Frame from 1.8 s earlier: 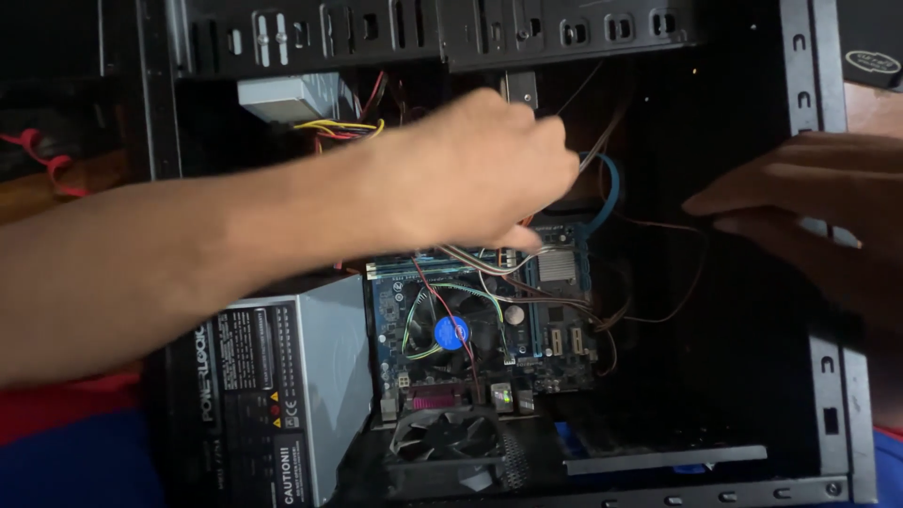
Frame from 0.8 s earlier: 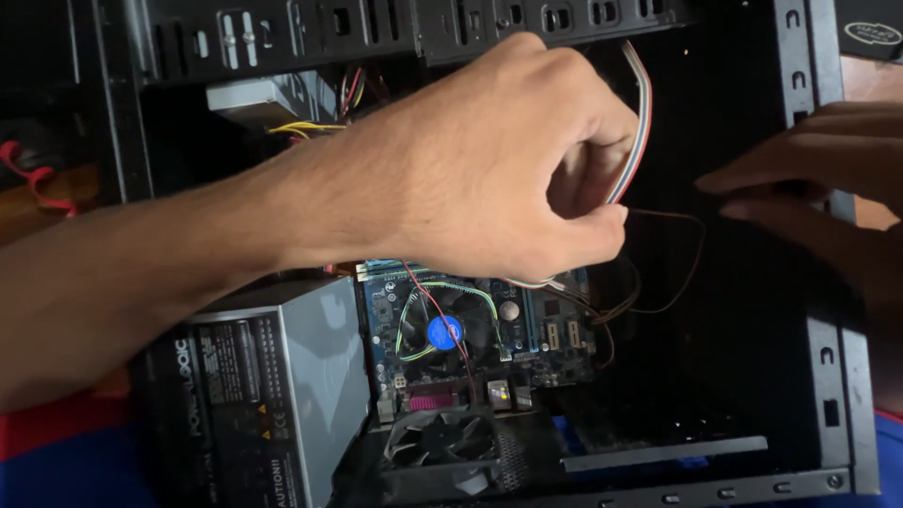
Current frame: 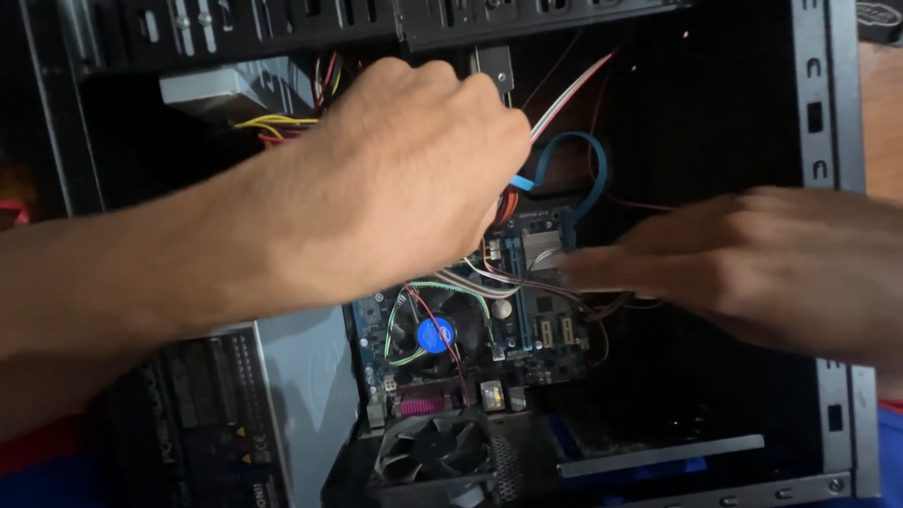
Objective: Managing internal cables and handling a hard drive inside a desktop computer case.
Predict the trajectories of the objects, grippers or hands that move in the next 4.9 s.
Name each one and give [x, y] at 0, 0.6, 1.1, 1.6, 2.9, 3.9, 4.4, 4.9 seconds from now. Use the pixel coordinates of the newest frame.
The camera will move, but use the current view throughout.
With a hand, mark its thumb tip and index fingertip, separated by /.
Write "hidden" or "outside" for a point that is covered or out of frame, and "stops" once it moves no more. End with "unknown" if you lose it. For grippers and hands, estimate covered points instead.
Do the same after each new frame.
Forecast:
white multicolored ribbon cable: [539, 130] [544, 180] [536, 192] [533, 193] [546, 175] [552, 175] [557, 179] [563, 171]
thin red and black wire: [652, 206] [671, 233] [710, 174] [642, 208] [624, 197] [613, 208] [623, 194] [712, 168]
left hand: [489, 180]/[455, 180] [506, 281]/[534, 286] [469, 305]/[477, 323] [449, 313]/[454, 336] [471, 285]/[461, 281] [561, 290]/[511, 321] [571, 300]/[499, 283] [541, 276]/[564, 245]
right hand: [708, 274]/[558, 273] [684, 341]/[715, 372] [683, 310]/[661, 331] [646, 305]/[659, 338] [602, 327]/[578, 312] [593, 291]/[592, 309] [578, 294]/[567, 299] [619, 319]/[635, 333]

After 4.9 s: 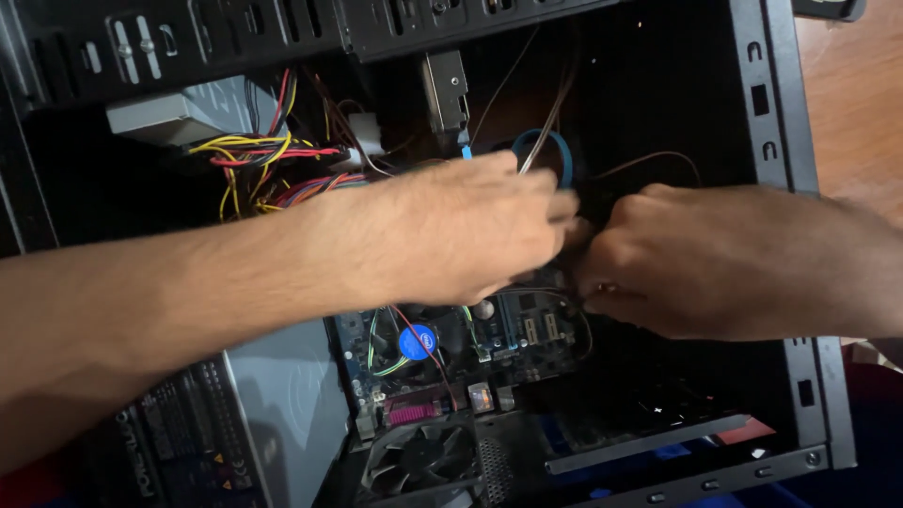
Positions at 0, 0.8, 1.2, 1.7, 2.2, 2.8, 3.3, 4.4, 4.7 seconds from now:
white multicolored ribbon cable: [526, 167] [525, 188] [532, 193] [533, 199] [532, 199] [524, 199] [520, 197] [527, 212] [526, 207]
thin red and black wire: [663, 154] [671, 138] [676, 138] [673, 137] [671, 136] [665, 146] [667, 147] [664, 142] [660, 132]
left hand: [513, 273]/[534, 240] [470, 276]/[474, 311] [476, 287]/[466, 311] [486, 304]/[467, 322] [474, 308]/[464, 324] [489, 315]/[461, 315] [498, 326]/[479, 307] [497, 334]/[520, 333] [481, 329]/[522, 327]
right hand: [591, 310]/[609, 322] [650, 262]/[665, 300] [644, 266]/[671, 308] [652, 261]/[679, 303] [652, 261]/[674, 303] [635, 262]/[658, 294] [636, 262]/[647, 291] [642, 252]/[651, 284] [642, 252]/[653, 292]

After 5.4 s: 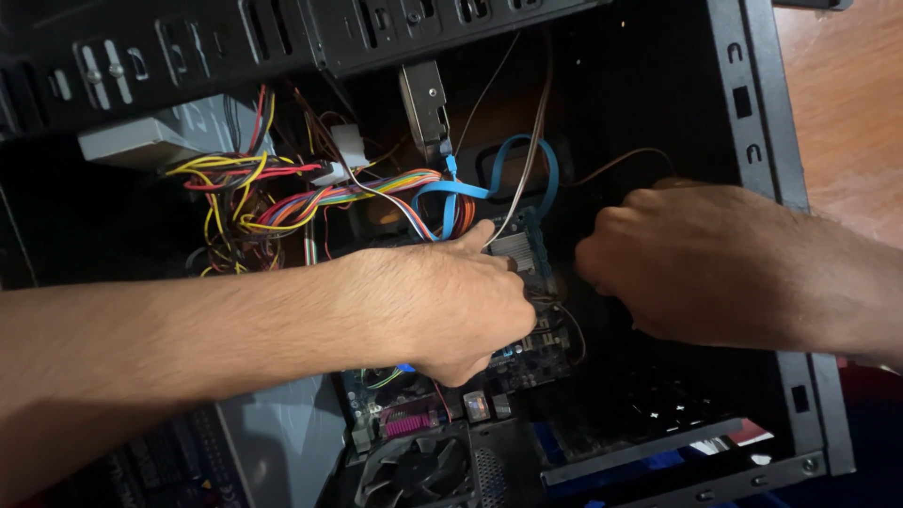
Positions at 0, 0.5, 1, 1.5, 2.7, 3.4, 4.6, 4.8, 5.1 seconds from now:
white multicolored ribbon cable: [511, 214] [508, 213] [516, 211] [512, 205] [514, 221] [500, 215] [488, 219] stops
thin red and black wire: [645, 150] [644, 156] [639, 152] [636, 162] [644, 175] [648, 180] [642, 187] [636, 194] [634, 200]
left hand: [475, 344]/[456, 344] [479, 344]/[454, 337] [458, 346]/[458, 349] [453, 342]/[483, 320] [455, 349]/[467, 338] [466, 343]/[488, 310] [465, 386]/[489, 347] [452, 383]/[468, 361] [448, 392]/[461, 364]
right hand: [642, 277]/[657, 309] [649, 275]/[667, 310] [604, 273]/[618, 302] [582, 290]/[594, 315] [569, 275]/[583, 301] [597, 286]/[605, 300] [573, 293]/[573, 304] [586, 291]/[579, 303] [574, 294]/[573, 311]

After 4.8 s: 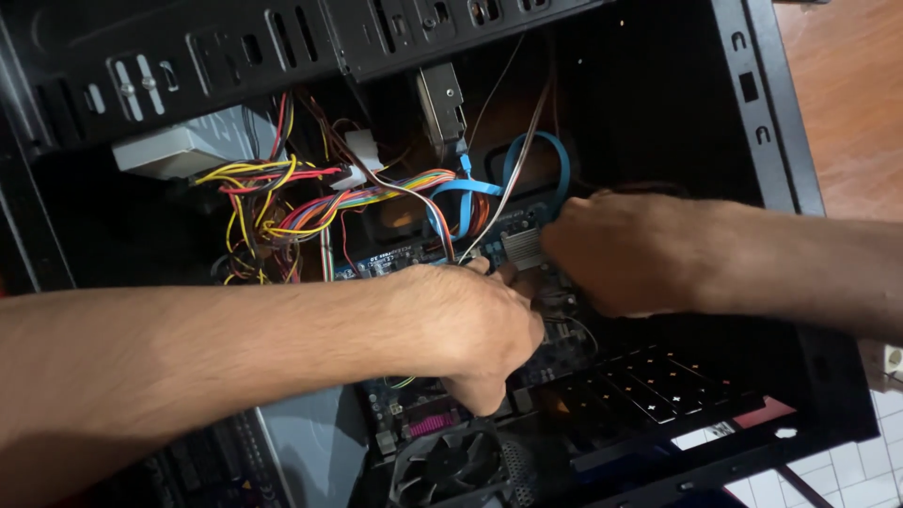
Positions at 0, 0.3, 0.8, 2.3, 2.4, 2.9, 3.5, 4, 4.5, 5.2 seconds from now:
thin red and black wire: [643, 183] [641, 190] [638, 200] [587, 195] [586, 195] hidden hidden hidden hidden hidden
left hand: [476, 376]/[488, 356] [473, 385]/[481, 359] [472, 391]/[484, 352] [474, 396]/[492, 349] [475, 397]/[488, 355] [472, 392]/[470, 365] [479, 401]/[497, 338] [471, 401]/[485, 353] [480, 403]/[493, 348] [476, 404]/[486, 351]
right hand: [600, 280]/[594, 293] [588, 284]/[588, 301] [574, 286]/[568, 299] [571, 295]/[565, 301] [570, 295]/[568, 294] [572, 292]/[563, 290] [565, 294]/[566, 293] [565, 297]/[566, 295] [570, 302]/[566, 301] [564, 294]/[563, 297]

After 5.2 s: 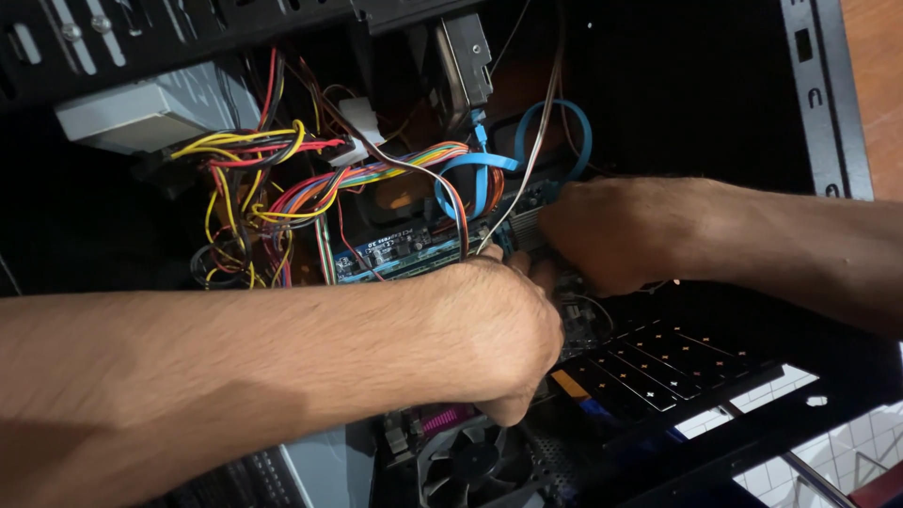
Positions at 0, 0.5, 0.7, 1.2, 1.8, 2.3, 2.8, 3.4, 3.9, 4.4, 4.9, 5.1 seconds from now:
white multicolored ribbon cable: [509, 207] [511, 208] [510, 208] [511, 208] [516, 210] [518, 204] [517, 187] stops
thin red and black wire: hidden hidden hidden hidden [647, 186] [665, 236] [688, 296] [722, 325] [711, 304] [731, 297] [749, 318] [748, 315]
left hand: [501, 397]/[501, 340] [502, 388]/[494, 336] [501, 395]/[507, 338] [507, 406]/[506, 340] [514, 417]/[518, 318] [506, 407]/[510, 363] [545, 298]/[566, 282] [453, 107]/[477, 166] [329, 410]/[378, 336] [353, 361]/[308, 359] outside outside/[407, 491]
right hand: [581, 276]/[579, 279] [587, 282]/[576, 270] [585, 281]/[584, 278] [580, 281]/[582, 275] [573, 282]/[560, 278] [625, 300]/[589, 257] [704, 263]/[669, 202] [655, 163]/[658, 160] [641, 158]/[641, 146] [646, 154]/[645, 144] [645, 153]/[649, 144] [648, 152]/[645, 124]

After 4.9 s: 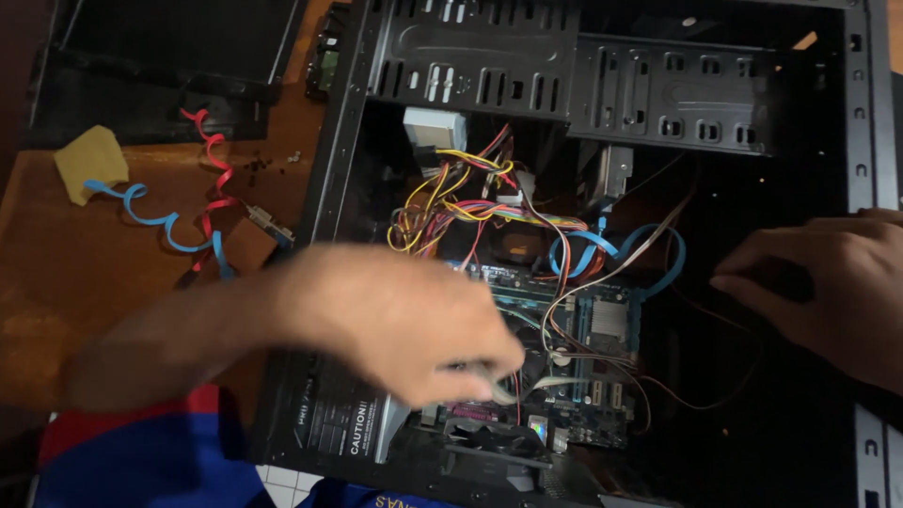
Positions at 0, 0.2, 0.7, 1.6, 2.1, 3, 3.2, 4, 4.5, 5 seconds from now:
white multicolored ribbon cable: [610, 274] [610, 274] [602, 278] [627, 299] [630, 299] [623, 281] [623, 281] [632, 280] [622, 292] [621, 295]
yellow, red and black power cable bundle: [446, 186] [446, 186] [457, 181] [450, 179] [456, 177] [483, 157] [481, 164] [464, 156] [452, 169] [452, 173]
left hand: [483, 388]/[459, 385] [476, 397]/[455, 390] [516, 304]/[537, 244] [515, 329]/[512, 282] [504, 313]/[495, 282] [456, 212]/[515, 223] [441, 227]/[478, 249] [462, 250]/[470, 277] [484, 271]/[543, 263] [490, 260]/[485, 272]
right hand: [719, 281]/[724, 277] [721, 281]/[727, 263] [686, 251]/[604, 230] [685, 260]/[623, 245] [664, 253]/[643, 236] [700, 198]/[654, 199] [702, 207]/[657, 207] [686, 240]/[664, 235] [685, 253]/[661, 239] [680, 256]/[659, 240]

